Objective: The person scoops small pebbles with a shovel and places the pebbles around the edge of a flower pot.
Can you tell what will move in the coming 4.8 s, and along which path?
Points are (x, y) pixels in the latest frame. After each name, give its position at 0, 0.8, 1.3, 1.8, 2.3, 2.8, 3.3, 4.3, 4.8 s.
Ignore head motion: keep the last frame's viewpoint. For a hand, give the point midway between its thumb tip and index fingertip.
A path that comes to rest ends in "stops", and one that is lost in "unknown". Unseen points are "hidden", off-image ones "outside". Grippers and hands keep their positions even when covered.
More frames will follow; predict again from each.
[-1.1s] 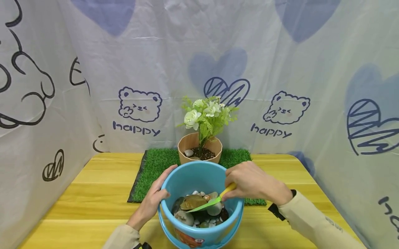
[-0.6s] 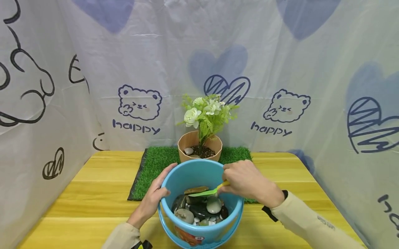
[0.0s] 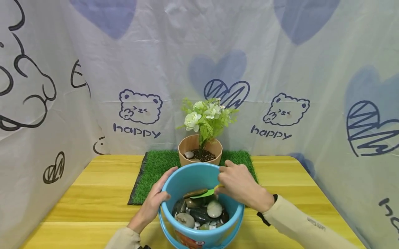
green shovel with yellow handle: (209, 193) (209, 184) (211, 178) (211, 178) (211, 177) (212, 178) (213, 175) (223, 155) (218, 153)
flat brown pebble: (195, 193) (189, 183) (190, 178) (189, 177) (190, 175) (190, 176) (191, 174) (203, 150) (200, 151)
right hand: (218, 188) (218, 181) (220, 176) (219, 174) (220, 174) (220, 174) (221, 172) (229, 155) (223, 152)

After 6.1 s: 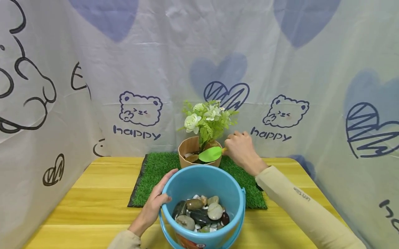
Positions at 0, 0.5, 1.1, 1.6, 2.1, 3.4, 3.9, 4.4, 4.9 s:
green shovel with yellow handle: (218, 152) (221, 152) (218, 158) (213, 165) (211, 175) (210, 176) (210, 178) (210, 184) (211, 193)
right hand: (223, 151) (227, 152) (226, 160) (223, 167) (221, 175) (221, 178) (221, 179) (221, 183) (224, 190)

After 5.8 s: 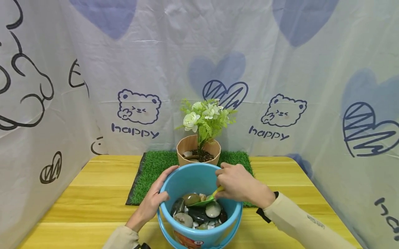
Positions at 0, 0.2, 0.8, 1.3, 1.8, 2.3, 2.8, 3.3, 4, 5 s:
green shovel with yellow handle: (208, 199) (207, 198) (206, 193) (208, 190) (208, 184) (210, 180) (210, 179) (210, 179) (216, 178) (223, 157)
oval brown pebble: (191, 199) (192, 195) (194, 189) (193, 188) (189, 181) (191, 178) (190, 176) (191, 176) (196, 173) (207, 150)
right hand: (216, 191) (216, 191) (217, 189) (217, 187) (217, 180) (218, 176) (218, 176) (220, 176) (226, 175) (229, 158)

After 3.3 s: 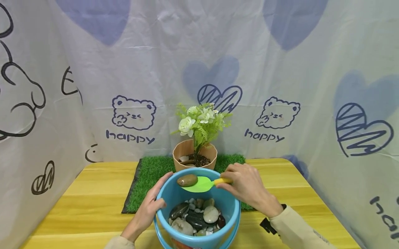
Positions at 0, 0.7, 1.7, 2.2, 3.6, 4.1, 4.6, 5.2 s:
green shovel with yellow handle: (207, 183) (213, 182) (219, 160) (220, 157) (210, 168) (207, 172) (203, 184) (203, 194)
oval brown pebble: (187, 181) (193, 177) (203, 153) (203, 161) stops
right hand: (216, 180) (222, 179) (225, 161) (225, 159) (219, 169) (217, 171) (214, 181) (212, 189)

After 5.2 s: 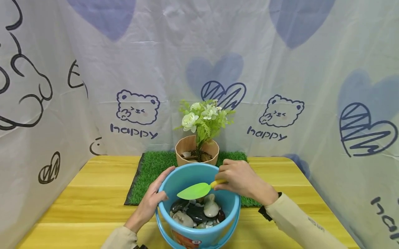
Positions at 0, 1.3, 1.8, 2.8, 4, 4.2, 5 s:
green shovel with yellow handle: (204, 189) (206, 200) (201, 196) (200, 185) (204, 180) stops
dark gray oblong pebble: (179, 205) (179, 205) (180, 201) (177, 190) (180, 180) stops
right hand: (214, 185) (215, 191) (208, 188) (208, 178) (213, 175) stops

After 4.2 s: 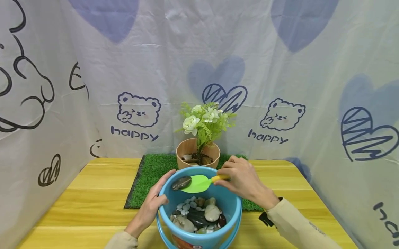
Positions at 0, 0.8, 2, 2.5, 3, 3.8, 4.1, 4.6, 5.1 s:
green shovel with yellow handle: (204, 183) (207, 183) (200, 184) (203, 182) (214, 168) (216, 159) (215, 158) (210, 156) (211, 156)
dark gray oblong pebble: (181, 183) (181, 183) (180, 185) (183, 180) (196, 166) (200, 156) (199, 157) (192, 162) (194, 163)
right hand: (213, 178) (216, 178) (210, 179) (213, 177) (222, 165) (222, 158) (221, 157) (214, 152) (218, 152)

